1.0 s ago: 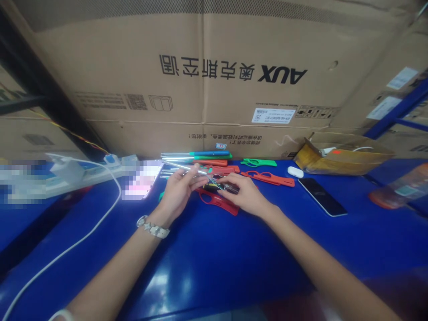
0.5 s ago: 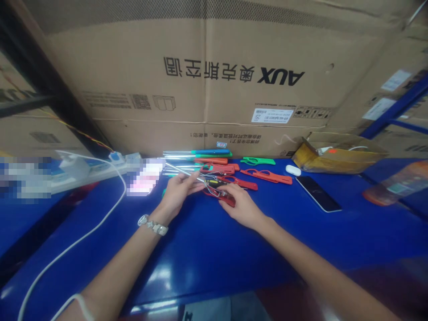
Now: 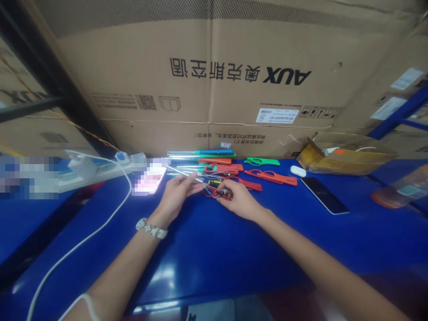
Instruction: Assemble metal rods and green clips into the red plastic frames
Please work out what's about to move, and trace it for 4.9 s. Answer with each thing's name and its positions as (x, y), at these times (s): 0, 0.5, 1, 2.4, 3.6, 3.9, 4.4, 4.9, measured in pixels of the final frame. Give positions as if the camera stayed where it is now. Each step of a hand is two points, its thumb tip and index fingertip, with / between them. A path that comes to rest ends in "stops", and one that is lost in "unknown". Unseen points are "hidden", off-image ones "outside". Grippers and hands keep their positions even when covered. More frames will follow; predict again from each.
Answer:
left hand: (198, 174)/(198, 178) (196, 170)/(193, 177) (194, 168)/(191, 175) (195, 168)/(189, 178) (198, 173)/(196, 179) (194, 174)/(194, 180) (193, 174)/(195, 182) (193, 178)/(191, 181)

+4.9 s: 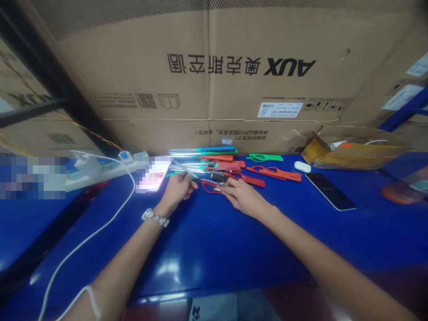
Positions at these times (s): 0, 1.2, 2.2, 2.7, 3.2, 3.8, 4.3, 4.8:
left hand: (194, 174)/(193, 178) (212, 190)/(217, 193) (211, 192)/(216, 193) (211, 190)/(213, 193) (212, 191)/(214, 193) (211, 189)/(215, 190) (209, 193)/(214, 197) (209, 193)/(212, 191)
right hand: (223, 193)/(217, 192) (224, 197)/(215, 192) (222, 199)/(218, 195) (222, 199)/(217, 193) (222, 199)/(219, 194) (222, 201)/(218, 191) stops

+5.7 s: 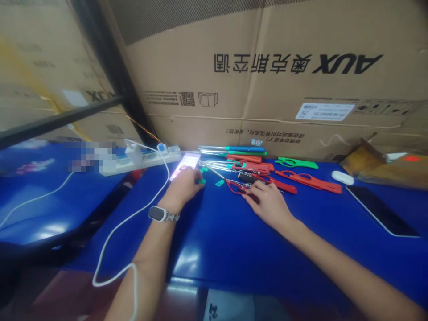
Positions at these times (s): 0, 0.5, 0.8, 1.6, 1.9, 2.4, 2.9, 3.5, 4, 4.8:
red plastic frame: (239, 189) (240, 189) (244, 191) (249, 190) (243, 187) (241, 187) (243, 187) (245, 190) (242, 188) (251, 194)
green plastic clip: (202, 181) (220, 180) (231, 181) (239, 179) (237, 178) (236, 183) (237, 180) (231, 186) (230, 182) (236, 181)
left hand: (202, 184)/(201, 180) (223, 183)/(223, 180) (233, 183)/(235, 179) (241, 183)/(235, 173) (239, 177)/(233, 170) (229, 181)/(228, 185) (233, 178)/(229, 188) (233, 183)/(230, 181) (234, 184)/(230, 182) (236, 178)/(234, 180)
right hand: (245, 194)/(247, 195) (244, 194)/(246, 196) (244, 194)/(247, 197) (240, 190)/(239, 184) (237, 181)/(238, 181) (241, 186)/(241, 189) (242, 184)/(240, 187) (241, 193)/(243, 186) (238, 193)/(245, 189) (240, 184)/(246, 191)

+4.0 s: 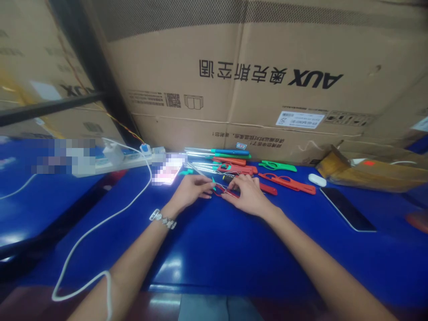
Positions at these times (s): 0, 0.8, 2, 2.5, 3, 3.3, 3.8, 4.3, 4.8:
red plastic frame: (226, 191) (234, 196) (228, 198) (227, 200) (229, 204) (227, 202) (231, 200) (233, 201) (231, 205)
metal rod with wires: (200, 172) hidden hidden hidden hidden hidden (214, 147) (216, 142) (211, 147)
green plastic clip: (213, 185) (219, 183) (221, 180) (221, 182) (223, 188) (221, 186) (224, 184) stops
left hand: (218, 187)/(214, 184) (219, 180)/(217, 182) (222, 182)/(222, 181) (222, 183)/(221, 183) (226, 189)/(225, 189) (223, 186)/(223, 187) (227, 184)/(224, 184) (228, 183)/(226, 183) (227, 186)/(226, 186)
right hand: (222, 195)/(229, 192) (223, 186)/(230, 193) (220, 187)/(228, 194) (218, 190)/(223, 195) (211, 176)/(217, 172) (211, 168)/(214, 168) (221, 159)/(229, 159) (225, 157)/(229, 159) (226, 158)/(229, 159)

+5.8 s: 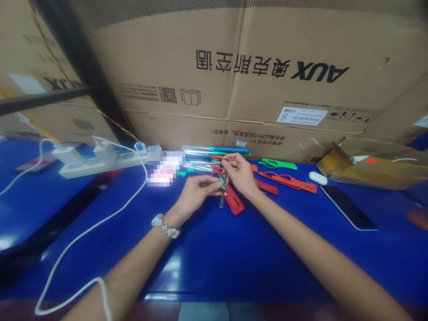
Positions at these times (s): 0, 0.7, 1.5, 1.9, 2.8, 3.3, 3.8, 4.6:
red plastic frame: (232, 198) (229, 199) (236, 199) (237, 202) (231, 186) (229, 182) stops
metal rod with wires: (223, 192) (222, 201) stops
left hand: (226, 184)/(223, 183) (224, 181)/(204, 175) (226, 186)/(227, 185) (229, 188)/(226, 189) (223, 180)/(221, 182) stops
right hand: (220, 160)/(224, 160) (220, 190)/(224, 189) (223, 175)/(222, 180) (225, 179)/(224, 181) (225, 185)/(226, 186) (227, 183)/(227, 185) stops

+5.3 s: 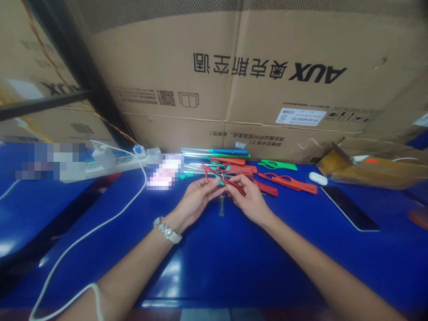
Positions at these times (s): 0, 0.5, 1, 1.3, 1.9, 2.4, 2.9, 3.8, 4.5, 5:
red plastic frame: (229, 183) (228, 183) (230, 206) (230, 207) (232, 209) (232, 214) (231, 216) (231, 220) stops
metal rod with wires: (221, 204) (222, 204) (222, 207) (218, 175) (220, 155) (229, 151) (239, 157) (236, 155) (236, 160) (246, 156)
green plastic clip: (221, 181) (221, 181) (222, 189) (220, 188) (224, 194) (225, 199) stops
left hand: (221, 179)/(219, 182) (222, 180)/(223, 180) (227, 191)/(226, 195) (225, 190)/(225, 194) (226, 193)/(226, 196) (228, 197)/(228, 201) (230, 199)/(229, 201) (232, 202)/(230, 205) (232, 206)/(231, 209) (231, 202)/(230, 205)
right hand: (226, 186)/(228, 186) (226, 187)/(229, 188) (229, 179)/(226, 183) (218, 172)/(214, 175) (224, 166)/(221, 162) (228, 167)/(225, 162) (232, 163)/(228, 165) (232, 163)/(229, 151) (232, 163)/(234, 162) (241, 162)/(246, 156)

